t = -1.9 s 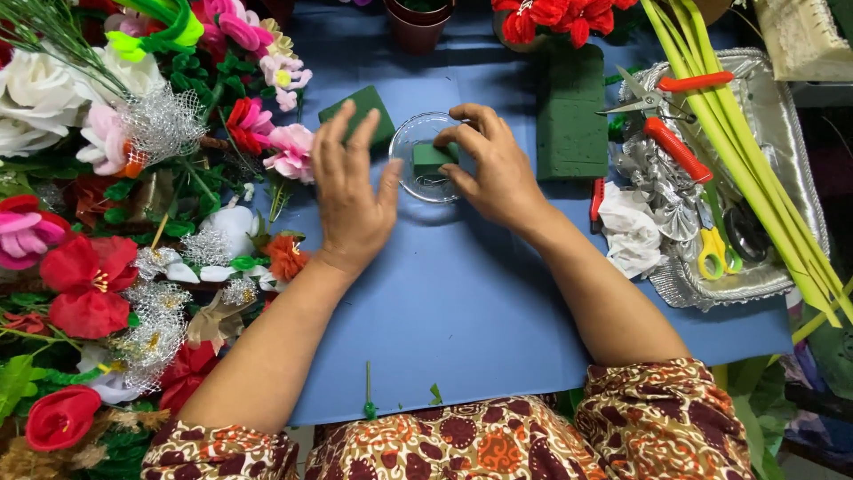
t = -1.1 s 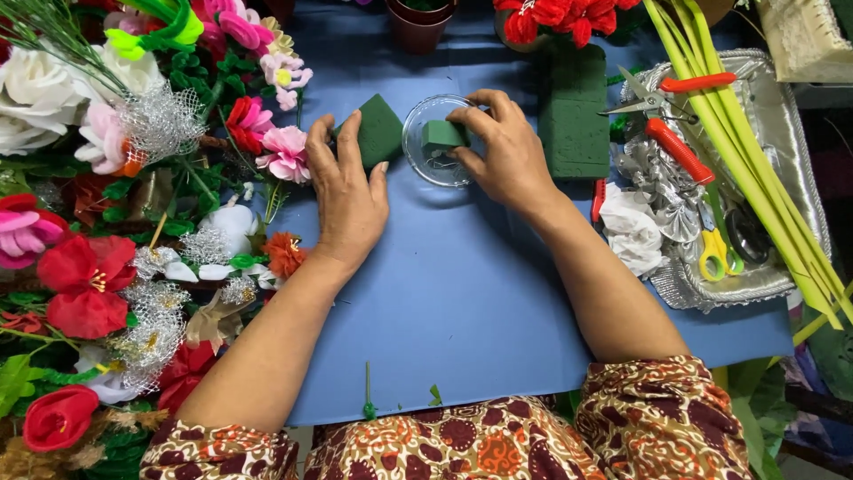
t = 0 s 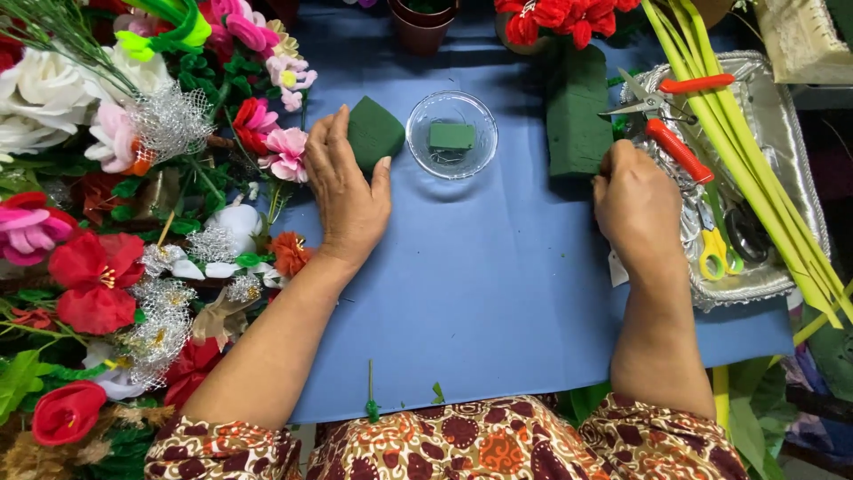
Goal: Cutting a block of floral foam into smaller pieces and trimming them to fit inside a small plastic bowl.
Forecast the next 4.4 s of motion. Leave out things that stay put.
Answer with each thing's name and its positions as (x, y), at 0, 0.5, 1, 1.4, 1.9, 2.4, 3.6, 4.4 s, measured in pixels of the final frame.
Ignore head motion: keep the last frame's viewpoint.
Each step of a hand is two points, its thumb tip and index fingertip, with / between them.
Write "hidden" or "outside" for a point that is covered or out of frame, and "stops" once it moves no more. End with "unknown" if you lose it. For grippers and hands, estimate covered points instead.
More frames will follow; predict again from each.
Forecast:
red-handled knife: hidden hidden (604, 139) (609, 137) (614, 157) (609, 136) (503, 156) (496, 159)
left hand: (387, 161)/(345, 109) (402, 173)/(378, 124) (399, 172)/(379, 124) (390, 169)/(361, 119) (386, 170)/(353, 115) (421, 181)/(432, 153) (416, 179)/(423, 137) (387, 162)/(348, 103)
right hand: (598, 184)/(612, 174) (603, 185)/(617, 160) (614, 171)/(627, 143) (628, 165)/(624, 148) (616, 173)/(624, 182) (617, 166)/(615, 169) (514, 183)/(511, 165) (503, 183)/(508, 181)

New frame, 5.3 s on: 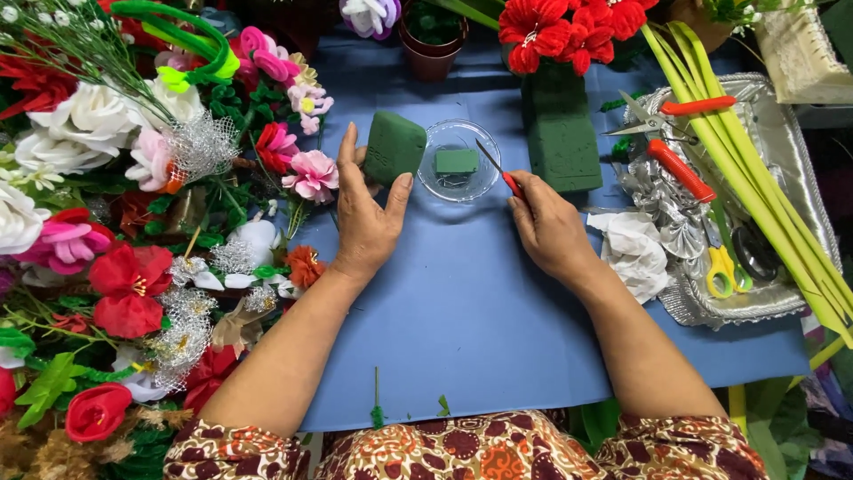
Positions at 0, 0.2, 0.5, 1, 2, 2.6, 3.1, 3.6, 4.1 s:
clear plastic bowl: (457, 160) (457, 160) (457, 160) (457, 160) (457, 160) (457, 160) (458, 160) (457, 150) (457, 133)
green foam block: (395, 148) (404, 152) (411, 154) (416, 155) (415, 155) (421, 157) (411, 154) (418, 156) (460, 196)
red-handled knife: (504, 173) (510, 170) (516, 167) (501, 180) (491, 195) (496, 191) (485, 201) (495, 186) (522, 183)
left hand: (408, 176)/(349, 124) (415, 183)/(356, 127) (420, 187)/(365, 128) (423, 188)/(376, 128) (428, 191)/(385, 137) (431, 193)/(389, 138) (422, 184)/(387, 140) (428, 188)/(391, 140) (463, 233)/(443, 165)
right hand: (512, 198)/(509, 178) (515, 193)/(513, 172) (522, 187)/(518, 166) (509, 199)/(499, 182) (496, 210)/(492, 197) (500, 208)/(489, 188) (489, 213)/(483, 197) (501, 200)/(489, 180) (527, 197)/(515, 173)

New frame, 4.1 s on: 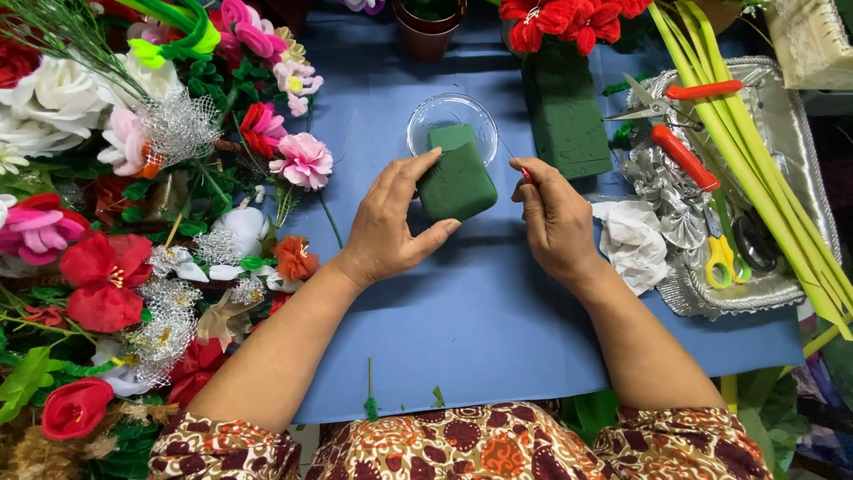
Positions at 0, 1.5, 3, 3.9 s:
red-handled knife: (521, 169) (504, 170) (497, 181) (487, 200)
left hand: (459, 222)/(438, 150) (443, 232)/(451, 170) (446, 209)/(435, 152) (460, 226)/(452, 177)
right hand: (526, 184)/(513, 159) (511, 184)/(497, 164) (505, 193)/(494, 175) (494, 211)/(493, 206)

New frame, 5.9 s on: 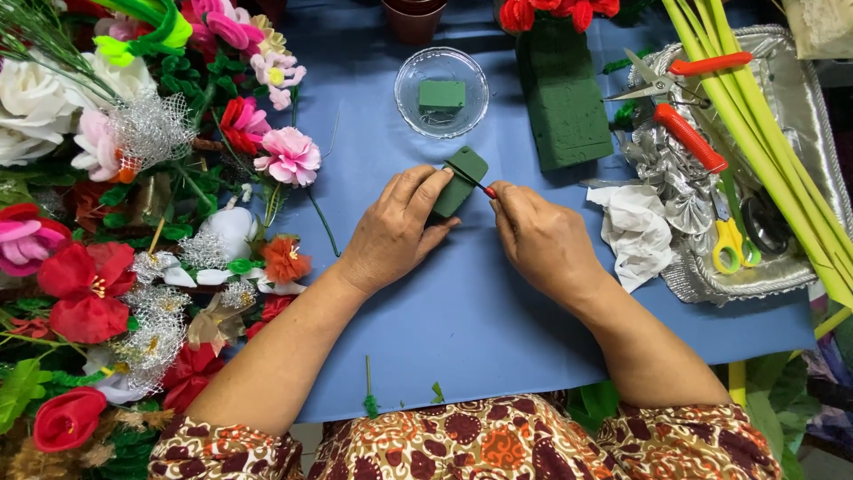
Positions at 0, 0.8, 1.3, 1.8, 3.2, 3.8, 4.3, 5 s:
right hand: (493, 200)/(496, 201) (494, 201)/(498, 202) (494, 202)/(498, 200) (500, 212)/(503, 193) (495, 211)/(505, 212) stops

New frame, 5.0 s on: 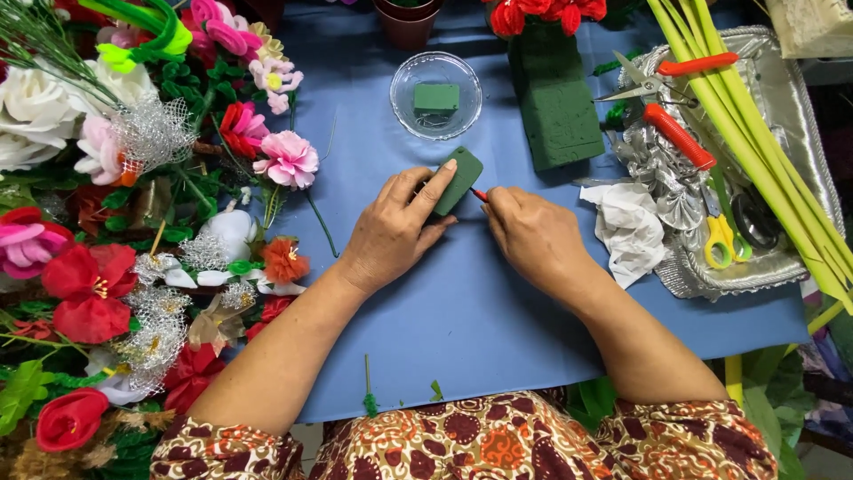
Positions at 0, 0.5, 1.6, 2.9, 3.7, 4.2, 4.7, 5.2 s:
green foam block: (450, 185) (449, 187) (450, 197) (439, 185) (370, 148) (331, 122) stops
red-handled knife: (478, 193) (476, 197) (475, 200) (472, 202) (497, 161) (516, 143) (508, 145) (440, 163)
left hand: (451, 216)/(452, 164) (452, 217)/(452, 165) (454, 217)/(453, 163) (439, 197)/(425, 146) (371, 160)/(348, 115) (407, 182)/(394, 169) (423, 194)/(429, 148) (408, 178)/(392, 138)
right hand: (485, 207)/(501, 214) (480, 209)/(498, 216) (483, 212)/(498, 214) (480, 211)/(497, 220) (507, 179)/(514, 189) (497, 179)/(518, 137) (486, 179)/(505, 129) (457, 163)/(451, 134)

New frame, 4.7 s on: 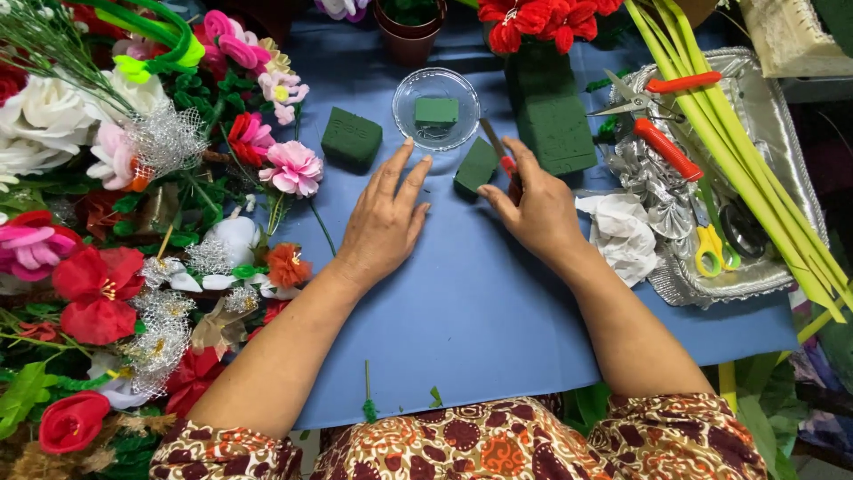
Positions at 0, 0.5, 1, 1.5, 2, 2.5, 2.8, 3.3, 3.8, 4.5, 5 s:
clear plastic bowl: (436, 109) (432, 111) (439, 131) (436, 150) stops
small green foam piece: (436, 112) (436, 112) (439, 132) (439, 152) (439, 152) (439, 152) (439, 152) (435, 153) (496, 120) (504, 120) (504, 120)
green foam slice: (477, 167) (478, 173) (479, 180) (480, 186) (479, 188) (444, 211) (405, 178) (380, 138) (424, 149) (433, 141) (428, 147)
red-handled knife: (504, 157) (439, 174) (434, 179) (485, 181) (510, 182) (465, 211) (490, 155) (444, 143) (508, 107) (449, 152) (439, 155)
left hand: (422, 203)/(428, 159) (407, 188)/(393, 150) (410, 194)/(392, 142) (421, 203)/(423, 160) (423, 202)/(414, 157) (462, 249)/(456, 198) (431, 206)/(415, 159) (395, 175)/(367, 132) (424, 189)/(414, 141) (427, 191)/(410, 156) (422, 188)/(411, 153)
right hand: (483, 189)/(500, 142) (454, 174)/(449, 146) (461, 177)/(454, 164) (477, 211)/(499, 148) (482, 214)/(502, 169) (439, 248)/(473, 197) (462, 175)/(475, 151) (448, 173)/(457, 144) (491, 139)/(506, 101) (451, 172)/(446, 130) (448, 179)/(443, 145)

